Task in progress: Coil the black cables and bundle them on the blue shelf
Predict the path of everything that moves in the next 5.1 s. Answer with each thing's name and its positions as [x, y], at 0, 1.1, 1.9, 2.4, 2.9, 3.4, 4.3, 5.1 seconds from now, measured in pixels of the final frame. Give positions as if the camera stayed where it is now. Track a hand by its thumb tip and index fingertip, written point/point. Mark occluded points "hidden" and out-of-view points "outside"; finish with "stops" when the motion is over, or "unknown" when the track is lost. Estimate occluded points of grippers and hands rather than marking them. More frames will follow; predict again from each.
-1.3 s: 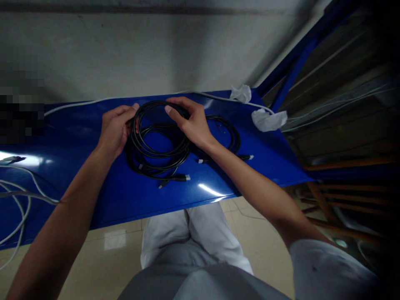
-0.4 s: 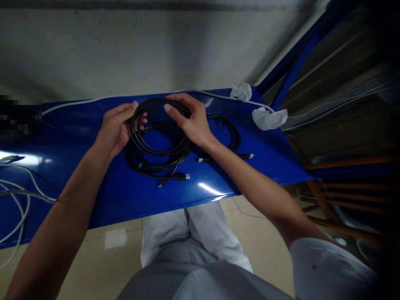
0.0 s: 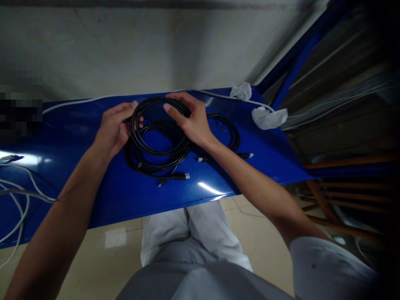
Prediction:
left hand: [139, 103]/[137, 110] [132, 114]/[138, 106] [133, 119]/[140, 109] unknown

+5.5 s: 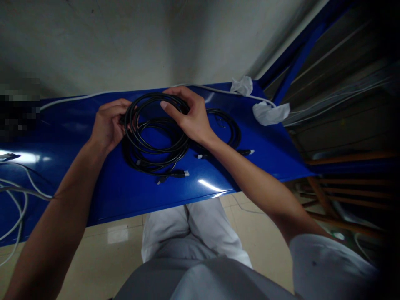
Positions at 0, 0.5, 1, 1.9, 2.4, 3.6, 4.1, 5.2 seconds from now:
coiled black cable: [156, 122] [156, 123] [157, 123] [156, 122] [157, 122] [157, 121] [159, 120] [140, 94]
left hand: [130, 111]/[136, 111] [130, 109]/[133, 108] [129, 109]/[133, 106] [128, 113]/[137, 108] [130, 111]/[135, 107] [122, 108]/[130, 105] [123, 104]/[129, 102] [112, 83]/[120, 87]
right hand: [157, 102]/[162, 97] [156, 102]/[161, 96] [156, 102]/[162, 95] [158, 102]/[162, 95] [158, 103]/[160, 93] [158, 102]/[160, 92] [159, 99]/[161, 90] [150, 114]/[147, 120]

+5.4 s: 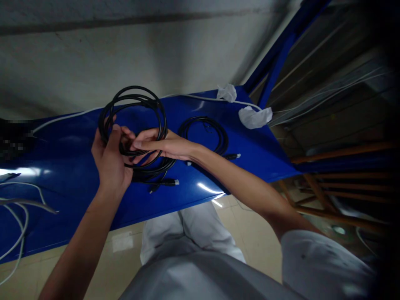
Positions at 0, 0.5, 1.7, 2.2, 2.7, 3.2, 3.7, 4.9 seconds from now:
coiled black cable: [132, 121] [144, 151] [149, 152] stops
smaller coiled black cable: [203, 137] [203, 137] [203, 137] [204, 143] [204, 145] [201, 130] stops
left hand: [120, 121]/[117, 119] [134, 144]/[135, 145] [147, 133]/[153, 124] stops
right hand: [133, 146]/[133, 148] [142, 123]/[152, 121] [170, 131]/[171, 111] [200, 164]/[200, 140] [203, 169]/[203, 142] [203, 140]/[201, 125] [202, 135]/[209, 134] [200, 136]/[206, 137]

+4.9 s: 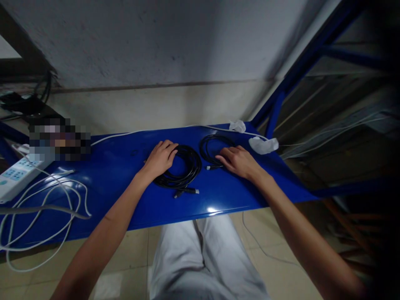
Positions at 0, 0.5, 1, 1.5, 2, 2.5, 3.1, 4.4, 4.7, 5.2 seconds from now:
left hand: [176, 150]/[180, 144] [176, 150]/[180, 144] [176, 151]/[180, 144] [176, 151]/[180, 144] [176, 151]/[180, 144] [182, 149]/[182, 136] [176, 144]/[179, 139] [180, 151]/[188, 144] [180, 151]/[188, 143] [171, 141]/[178, 135]
right hand: [218, 157]/[222, 158] [217, 155]/[223, 160] [232, 140]/[238, 148] [230, 171]/[230, 168] [226, 163]/[227, 165] [177, 140]/[179, 145] [180, 147]/[173, 143] [181, 144]/[175, 136] [181, 146]/[175, 133] [184, 142]/[181, 129]

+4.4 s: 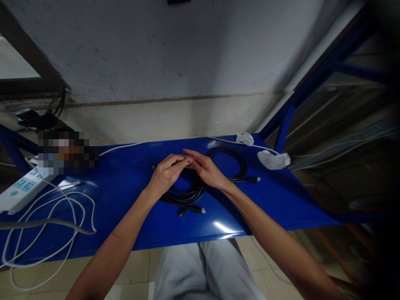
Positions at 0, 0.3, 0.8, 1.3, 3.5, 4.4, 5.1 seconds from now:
coiled black cable: [182, 179] [182, 179] [182, 179] [182, 179] [182, 179] [201, 175] [210, 173]
coiled black cable: [182, 185] [182, 185] [182, 185] [182, 185] [182, 185] [200, 181] [209, 178]
smaller coiled black cable: [227, 165] [227, 165] [227, 165] [227, 165] [224, 166] [209, 164] [213, 171]
left hand: [185, 166]/[194, 160] [185, 166]/[194, 159] [176, 156]/[183, 151] [151, 156]/[154, 155] [203, 249]/[217, 254] [212, 202]/[205, 181] [178, 149]/[180, 154]
right hand: [187, 160]/[180, 150] [187, 162]/[181, 147] [190, 159]/[186, 144] [220, 146]/[217, 144] [220, 185]/[220, 173] [202, 182]/[208, 179] [215, 141]/[213, 143]

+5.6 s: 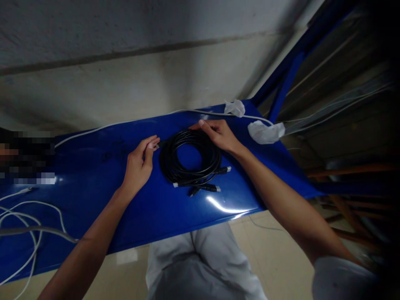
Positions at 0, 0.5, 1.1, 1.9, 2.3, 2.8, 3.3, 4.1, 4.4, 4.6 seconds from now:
left hand: [154, 145]/[158, 136] [157, 148]/[162, 142] [139, 141]/[140, 133] [132, 140]/[122, 130] [128, 140]/[131, 133] [133, 141]/[138, 137] [131, 139]/[138, 135] [120, 135]/[128, 133] stops
right hand: [198, 122]/[190, 130] [205, 116]/[194, 127] [212, 109]/[204, 125] [216, 106]/[206, 125] [217, 106]/[206, 125] [215, 106]/[207, 125] [220, 104]/[211, 124] stops

